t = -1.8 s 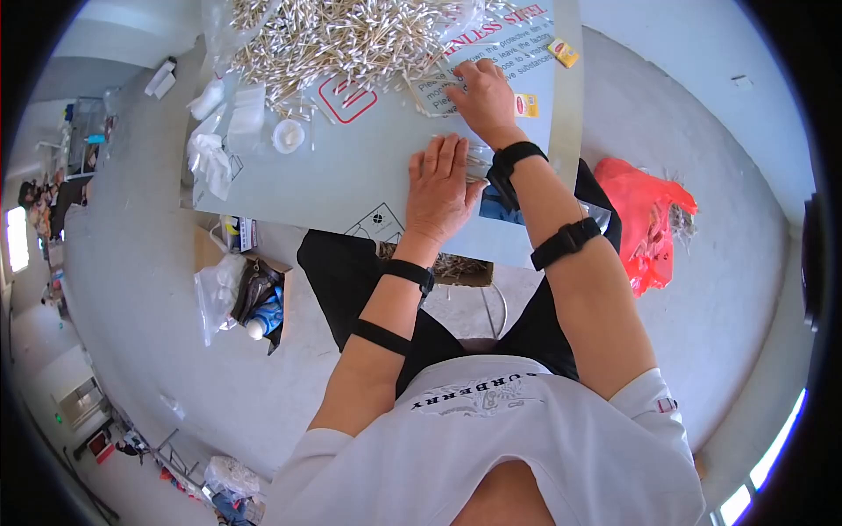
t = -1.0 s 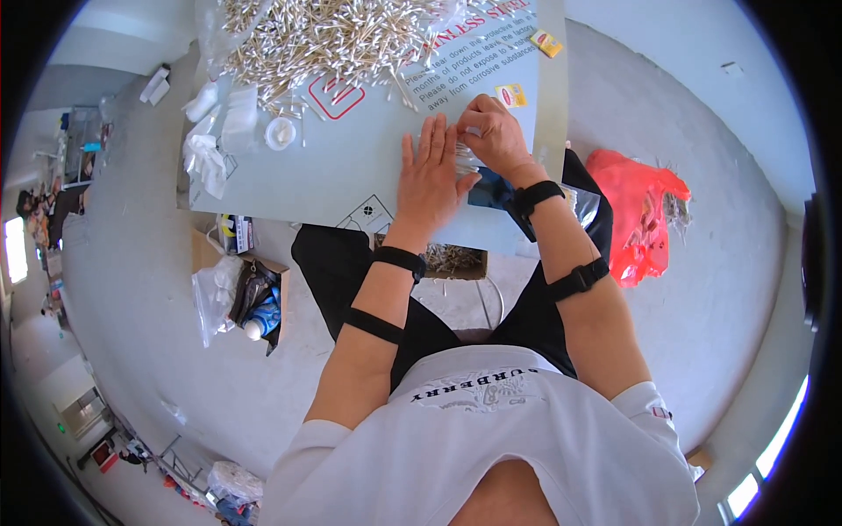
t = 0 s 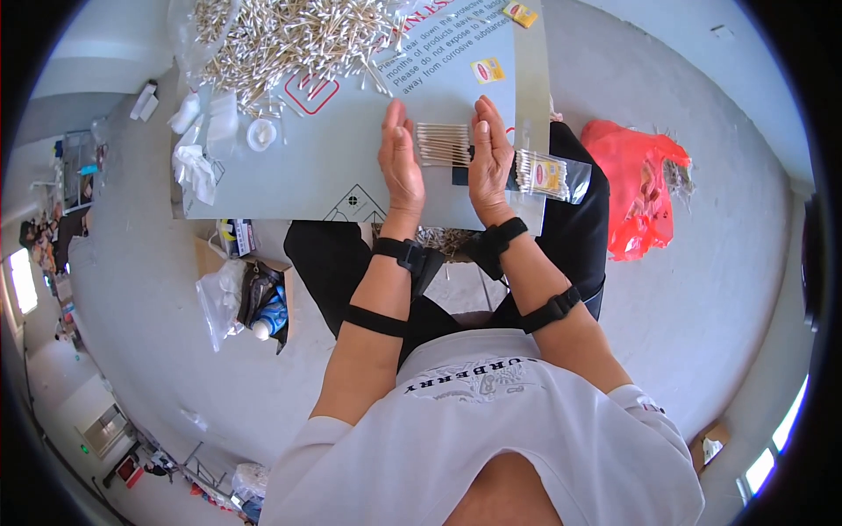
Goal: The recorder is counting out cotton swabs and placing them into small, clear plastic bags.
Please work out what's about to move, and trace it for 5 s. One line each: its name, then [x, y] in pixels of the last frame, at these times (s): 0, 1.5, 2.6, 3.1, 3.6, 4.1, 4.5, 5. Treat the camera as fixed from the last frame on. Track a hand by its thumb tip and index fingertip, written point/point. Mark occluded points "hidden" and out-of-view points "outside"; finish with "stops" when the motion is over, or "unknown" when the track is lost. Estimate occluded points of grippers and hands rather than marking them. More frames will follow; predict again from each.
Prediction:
bunch of cotton swabs: [443, 145] [452, 148] [508, 162] [517, 164] [524, 170] [536, 169] [531, 171] hidden
left hand: [394, 126]/[395, 101] [457, 172]/[444, 124] [509, 193]/[491, 142] [518, 195]/[510, 145] [504, 147]/[490, 113] [540, 157]/[524, 122] [385, 79]/[354, 78] [399, 109]/[390, 95]
right hand: [483, 121]/[479, 102] [467, 161]/[459, 123] [527, 169]/[539, 137] [524, 169]/[534, 138] [564, 151]/[543, 149] [564, 154]/[545, 152] [547, 146]/[565, 126] [437, 137]/[429, 104]

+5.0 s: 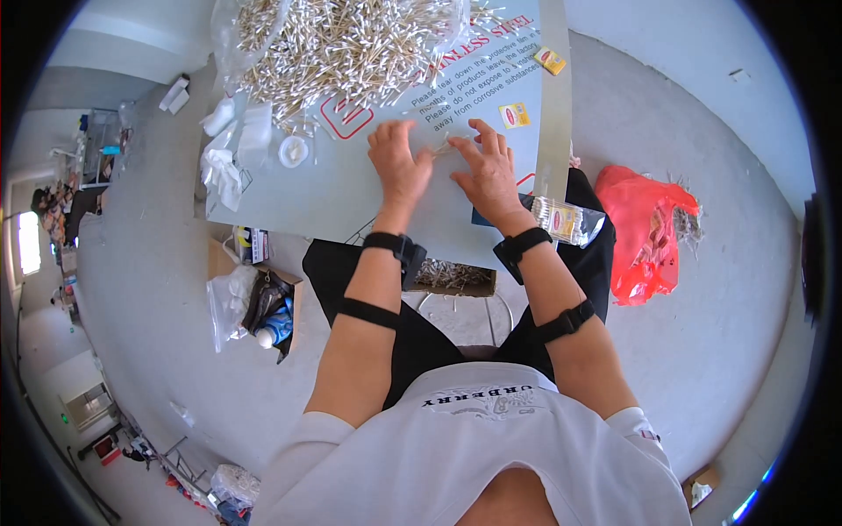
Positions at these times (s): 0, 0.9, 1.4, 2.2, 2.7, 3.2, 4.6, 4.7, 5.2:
bunch of cotton swabs: [443, 149] [460, 162] [456, 185] stops
left hand: [426, 144]/[419, 129] [438, 162]/[438, 158] [408, 118]/[394, 98] [404, 120]/[404, 114] [430, 128]/[429, 125] [426, 125]/[426, 124] [414, 172]/[410, 171] [402, 146]/[395, 143] [417, 132]/[414, 129]
right hand: [460, 175]/[455, 142] [473, 174]/[467, 141] [466, 193]/[470, 182] [465, 192]/[471, 182] [466, 192]/[471, 181] [466, 191]/[471, 181] [471, 194]/[475, 178] stops

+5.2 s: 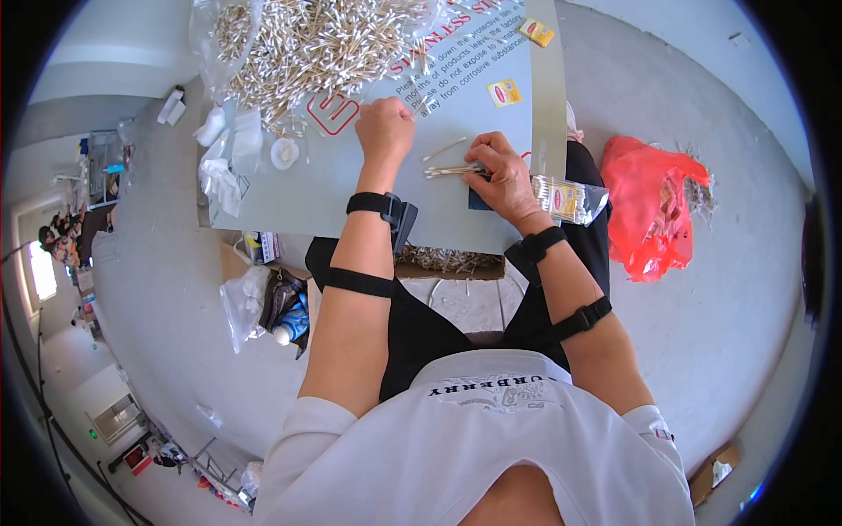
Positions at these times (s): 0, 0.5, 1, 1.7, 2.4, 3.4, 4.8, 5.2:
bunch of cotton swabs: [453, 171] [446, 171] [448, 172] [448, 171] [451, 171] [443, 153] [449, 139] [453, 161]
left hand: [406, 120]/[402, 117] [401, 105]/[403, 96] [437, 102]/[417, 92] [409, 125]/[401, 125] [411, 82]/[404, 85] [414, 134]/[409, 118] [424, 127]/[417, 104] [461, 176]/[437, 135]
right hand: [468, 178]/[472, 163] [465, 178]/[467, 163] [465, 179]/[469, 165] [464, 178]/[469, 166] [464, 178]/[469, 167] [490, 143]/[488, 130] [464, 103]/[458, 93] [504, 142]/[489, 130]

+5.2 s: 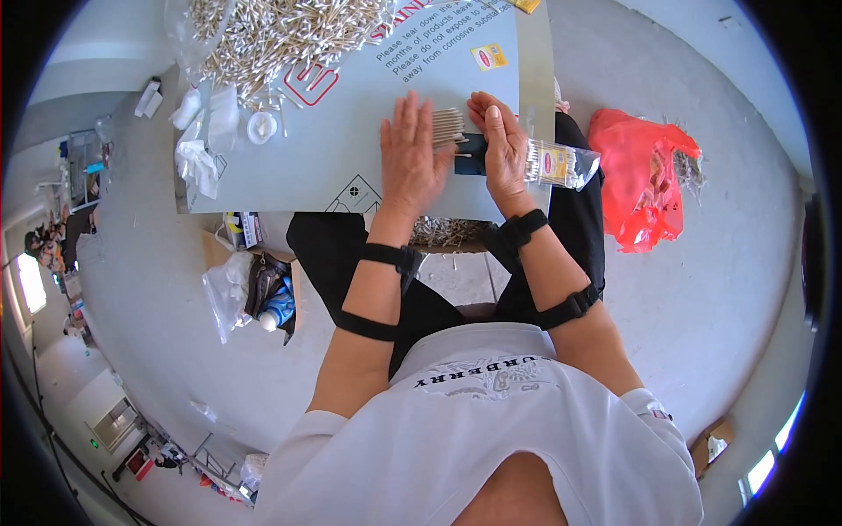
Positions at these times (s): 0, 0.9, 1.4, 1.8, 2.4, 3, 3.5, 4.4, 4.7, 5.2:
bunch of cotton swabs: [441, 126] [441, 127] [443, 138] [442, 139] [448, 137] [454, 135] [457, 135] [499, 148] [513, 153] [509, 156]
left hand: [449, 141]/[424, 100] [449, 148]/[423, 102] [412, 114]/[409, 90] [400, 132]/[384, 105] [418, 127]/[392, 96] [470, 167]/[443, 115] unknown
right hand: [494, 106]/[477, 95] [491, 113]/[482, 97] [476, 115]/[470, 99] [481, 110]/[474, 92] [470, 123]/[472, 95] [476, 155]/[467, 109] [478, 146]/[478, 112] [544, 156]/[551, 125] unknown

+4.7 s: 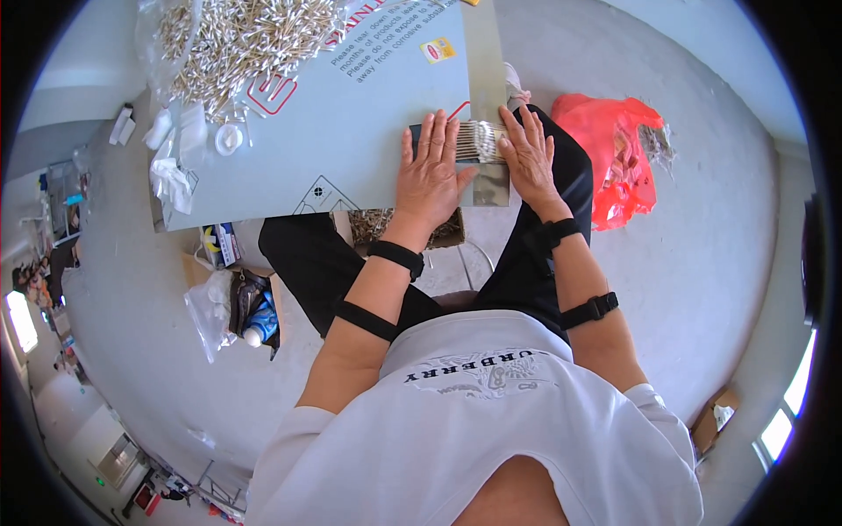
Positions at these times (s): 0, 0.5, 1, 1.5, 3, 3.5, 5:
left hand: [473, 169]/[453, 119] [467, 150]/[442, 108] [462, 120]/[447, 93] [453, 118]/[451, 94] unknown

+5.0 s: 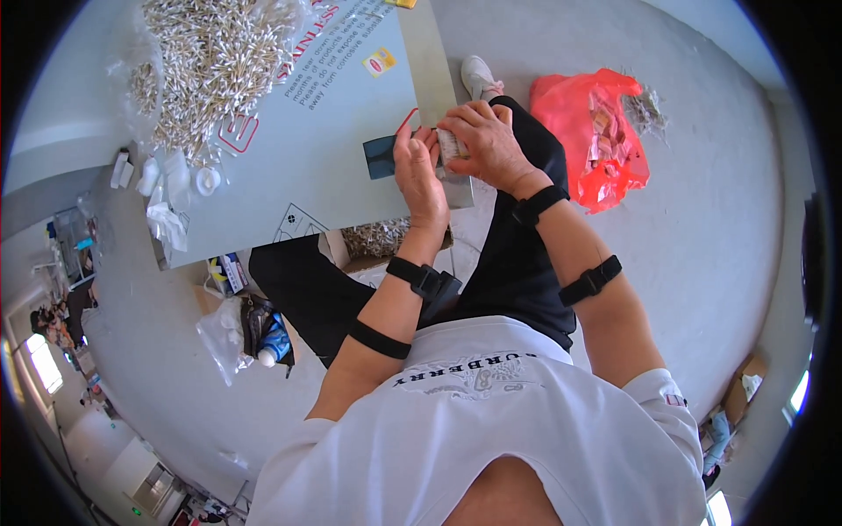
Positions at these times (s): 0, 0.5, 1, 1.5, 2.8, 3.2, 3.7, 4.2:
clear plastic bag with yellow label: [455, 145] [458, 145] [456, 143] [470, 140] [479, 142] [471, 141] [484, 137] [482, 151]
left hand: [408, 138]/[407, 121] [397, 120]/[416, 123] [405, 121]/[421, 119] [422, 131]/[423, 126] [488, 172]/[466, 124] [466, 164]/[443, 122] [467, 167]/[459, 125] [461, 155]/[479, 137]
right hand: [455, 163]/[442, 125] [456, 163]/[443, 126] [454, 163]/[442, 127] [482, 110]/[478, 125] [516, 126]/[481, 118] [508, 115]/[491, 116] [493, 113]/[505, 130] [466, 117]/[468, 131]

